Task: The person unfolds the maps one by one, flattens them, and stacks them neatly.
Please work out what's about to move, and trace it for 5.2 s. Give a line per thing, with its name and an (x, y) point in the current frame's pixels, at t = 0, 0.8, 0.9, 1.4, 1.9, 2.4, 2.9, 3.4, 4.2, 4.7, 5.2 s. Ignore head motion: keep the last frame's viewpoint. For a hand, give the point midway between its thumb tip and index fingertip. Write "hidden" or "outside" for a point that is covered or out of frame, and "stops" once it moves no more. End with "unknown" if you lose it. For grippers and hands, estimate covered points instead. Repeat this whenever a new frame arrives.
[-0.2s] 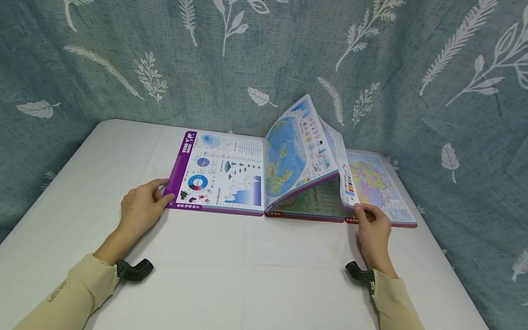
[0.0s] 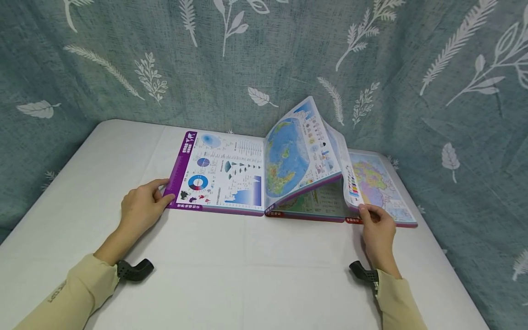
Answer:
purple-edged folding world map: (294, 155) (298, 160) (298, 162) (298, 164) (298, 168) (297, 175) stops
right hand: (364, 203) (384, 205) (389, 206) (398, 208) (402, 208) (413, 215) (418, 219) stops

